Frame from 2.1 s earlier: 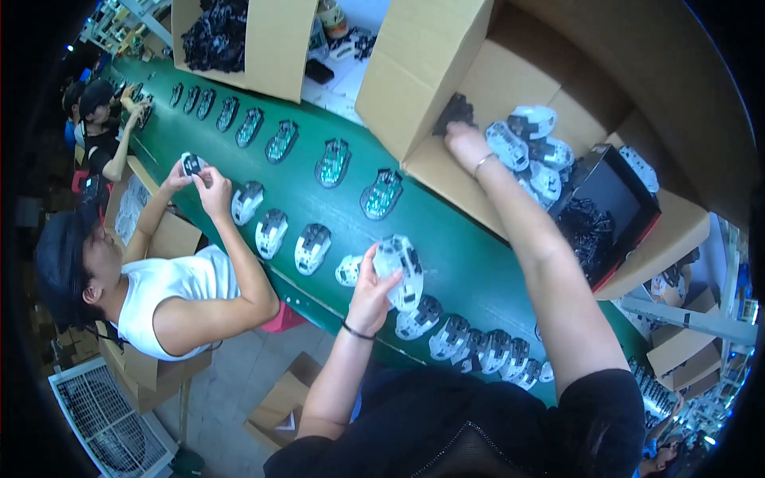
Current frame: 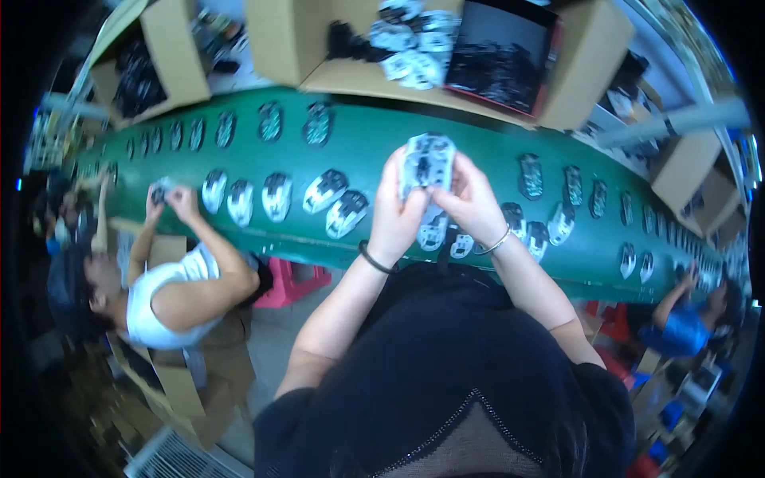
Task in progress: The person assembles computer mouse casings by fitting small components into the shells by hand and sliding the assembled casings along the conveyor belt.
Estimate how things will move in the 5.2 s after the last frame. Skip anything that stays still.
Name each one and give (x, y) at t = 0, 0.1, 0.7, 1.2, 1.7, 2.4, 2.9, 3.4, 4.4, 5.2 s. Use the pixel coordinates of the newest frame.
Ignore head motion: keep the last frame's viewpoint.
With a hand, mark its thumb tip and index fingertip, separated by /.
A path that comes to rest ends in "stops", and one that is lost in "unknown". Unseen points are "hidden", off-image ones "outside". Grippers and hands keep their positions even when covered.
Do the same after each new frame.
white mouse shell: (427, 167) (467, 165) (630, 262) (659, 261) stops
white mouse shell: hidden hidden hidden (456, 219) (468, 200) (513, 233) (578, 217) (581, 219) (583, 218) (576, 221)
white mouse shell: (561, 223) (561, 223) (561, 223) (575, 243) hidden hidden hidden hidden (619, 253) (619, 253)
small black plastic insert: (423, 170) (443, 172) hidden hidden hidden hidden hidden hidden hidden hidden
black side button piece: hidden hidden hidden hidden hidden hidden (608, 192) (614, 214) (592, 216) (581, 214)
left hand: (419, 192)/(411, 149) (441, 195)/(432, 154) (451, 239)/(464, 211) (454, 240)/(456, 203) (456, 190)/(470, 189) (517, 232)/(506, 211) (579, 209)/(571, 192) (583, 209)/(575, 192) (593, 228)/(570, 187) (584, 219)/(566, 188)
right hand: (431, 192)/(426, 155) (452, 194)/(447, 161) (610, 258)/(620, 250) (563, 252)/(581, 234) (530, 129)/(529, 124) (572, 70)/(570, 58) (614, 194)/(609, 182) (618, 217)/(615, 207) (599, 220)/(592, 196) (579, 227)/(574, 196)

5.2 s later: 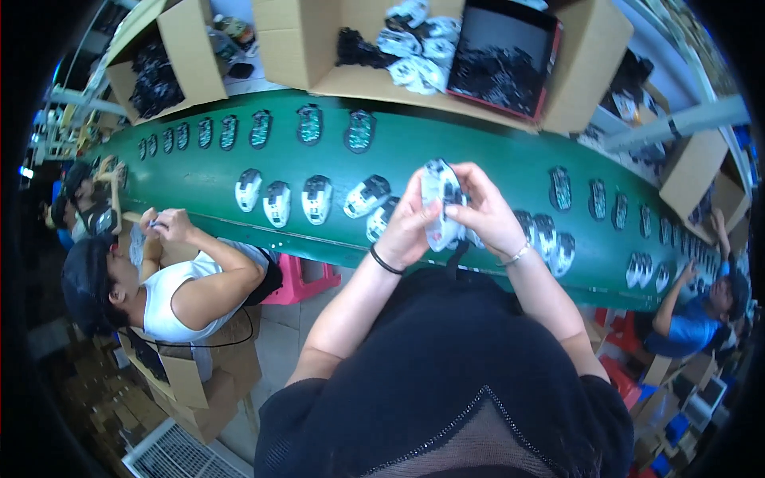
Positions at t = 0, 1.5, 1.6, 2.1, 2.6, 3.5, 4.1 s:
white mouse shell: (441, 203) (369, 163) (378, 173) (413, 207) (402, 195) (383, 195) (373, 194)
small black plastic insert: hidden (409, 159) (428, 169) (430, 200) (419, 191) (411, 189) (401, 194)
left hand: (435, 199)/(440, 165) (372, 157)/(393, 145) (383, 165)/(400, 150) (418, 202)/(424, 167) (419, 212)/(415, 165) (408, 209)/(403, 163) (398, 208)/(393, 167)
right hand: (444, 211)/(444, 173) (421, 165)/(423, 154) (430, 175)/(425, 160) (439, 200)/(433, 183) (427, 194)/(431, 185) (420, 195)/(431, 190) (420, 201)/(419, 189)

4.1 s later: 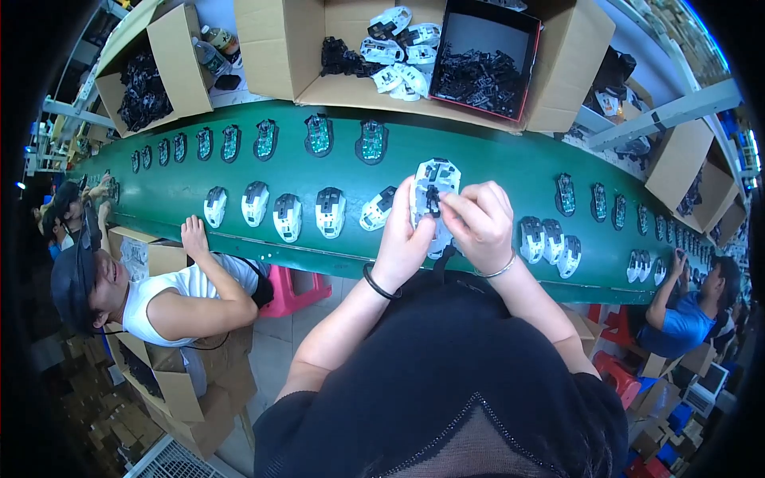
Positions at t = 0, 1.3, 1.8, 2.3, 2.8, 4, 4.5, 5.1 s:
white mouse shell: (435, 197) (510, 222) (633, 263) stops
white mouse shell: (569, 256) (569, 256) (569, 256) (537, 237) (530, 241) (544, 245) (524, 242) (497, 230)
white mouse shell: hidden hidden hidden hidden (450, 225) (440, 226) (440, 226) (415, 206)
white mouse shell: (330, 212) (330, 212) (330, 212) (330, 212) (330, 212) (309, 213) (301, 216) (301, 216)
small black plastic insert: (433, 201) (484, 214) hidden hidden hidden hidden hidden hidden
left hand: (428, 215)/(422, 175) (484, 224)/(485, 197) (471, 226)/(476, 211) (448, 248)/(462, 218) (469, 252)/(477, 217) (325, 216)/(310, 194) (405, 241)/(417, 213) (410, 176)/(431, 169)
right hand: (452, 207)/(454, 195) (500, 229)/(495, 206) (625, 262)/(630, 256) (527, 257)/(543, 229) (522, 266)/(540, 228) (532, 258)/(556, 224) (506, 254)/(528, 219) (484, 130)/(483, 125)

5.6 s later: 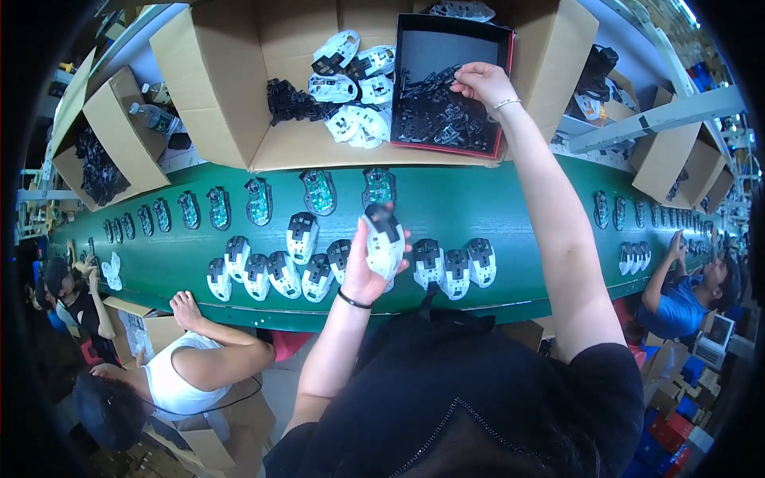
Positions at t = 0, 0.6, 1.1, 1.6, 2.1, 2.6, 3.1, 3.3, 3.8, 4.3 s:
white mouse shell: (384, 241) (408, 231) (414, 248) (408, 248) (402, 249) (393, 250) (295, 258) (295, 252) (300, 226) (336, 262)
black side button piece: (455, 81) (436, 256) (425, 267) (419, 270) (410, 262) (397, 252) (286, 257) (287, 249) hidden hidden
small black plastic insert: hidden hidden hidden hidden hidden hidden hidden hidden (297, 161) (332, 263)
left hand: (354, 220)/(387, 207) (391, 231)/(392, 206) (412, 276)/(400, 227) (419, 290)/(392, 223) (409, 287)/(382, 220) (394, 279)/(371, 220) (291, 269)/(275, 235) (277, 258)/(272, 229) (285, 238)/(281, 207) (343, 284)/(314, 223)
right hand: (455, 74)/(454, 76) (448, 251)/(439, 240) (432, 265)/(431, 253) (425, 264)/(425, 251) (408, 274)/(405, 231) (394, 267)/(390, 234) (295, 112)/(294, 112) (287, 93)/(289, 94) (299, 155)/(294, 151) (345, 256)/(344, 251)

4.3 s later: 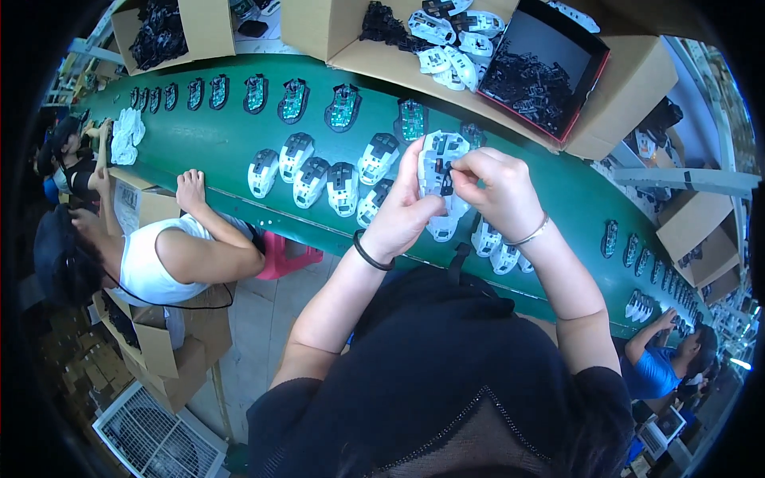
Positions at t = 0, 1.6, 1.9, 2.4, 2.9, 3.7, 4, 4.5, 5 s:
white mouse shell: (531, 249) (531, 249) (531, 249) (531, 249) (531, 249) (516, 216) (421, 163) (422, 137) (421, 169)
white mouse shell: (443, 179) (420, 183) (414, 182) (418, 182) (566, 243) (605, 294) stops
small black plastic insert: (445, 177) (423, 184) (420, 180) (419, 182) hidden hidden hidden hidden hidden
black side button piece: hidden hidden hidden hidden hidden hidden hidden (495, 89) (454, 157)
left hand: (442, 203)/(432, 136) (424, 201)/(416, 147) (418, 198)/(408, 144) (415, 200)/(403, 144) (441, 209)/(441, 187) (471, 197)/(475, 191) (411, 141)/(427, 139) (413, 122)/(415, 113) (416, 152)/(411, 130)
right hand: (460, 175)/(464, 170) (438, 187)/(435, 176) (435, 181)/(432, 166) (428, 191)/(432, 163) (557, 247)/(568, 232) (517, 221)/(529, 201) (518, 83)/(515, 76) (504, 96)/(494, 80) (449, 170)/(454, 148)

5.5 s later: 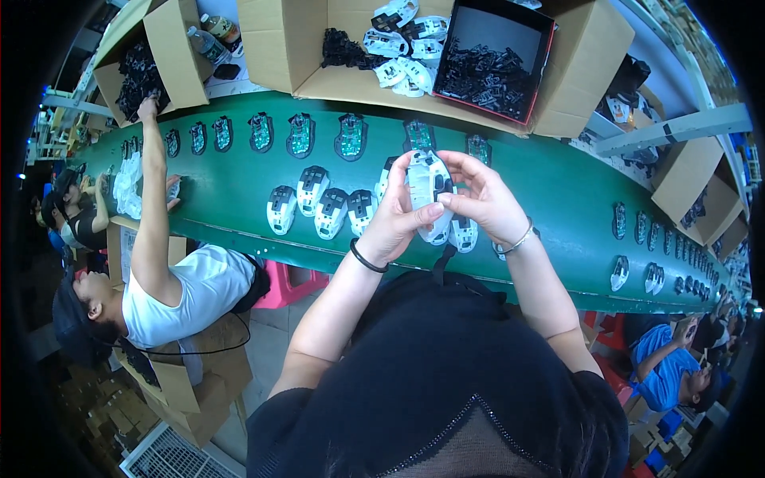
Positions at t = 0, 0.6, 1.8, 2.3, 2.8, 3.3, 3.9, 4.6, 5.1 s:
white mouse shell: (430, 194) (362, 183) (316, 171) (304, 205) (311, 182) (436, 197) (607, 255) (607, 255) hidden
white mouse shell: (528, 249) (528, 249) (528, 249) (528, 249) (528, 249) (528, 249) (528, 249) (373, 187) (380, 170)
black side button piece: (441, 188) (375, 178) hidden hidden hidden hidden hidden hidden hidden
small black plastic insert: hidden hidden (336, 169) (329, 196) (335, 178) (437, 196) hidden hidden hidden
left hand: (441, 207)/(419, 153) (369, 190)/(361, 160) (327, 169)/(340, 146) (338, 211)/(328, 166) (334, 199)/(316, 158) (403, 209)/(396, 173) (376, 202)/(382, 197) (359, 157)/(379, 151) (352, 134)/(375, 138)
right hand: (440, 199)/(433, 159) (377, 184)/(369, 161) (362, 161)/(352, 155) (349, 197)/(349, 191) (344, 194)/(344, 162) (451, 207)/(448, 183) (561, 248)/(584, 238) (468, 61)/(460, 56) (475, 44)/(472, 40)

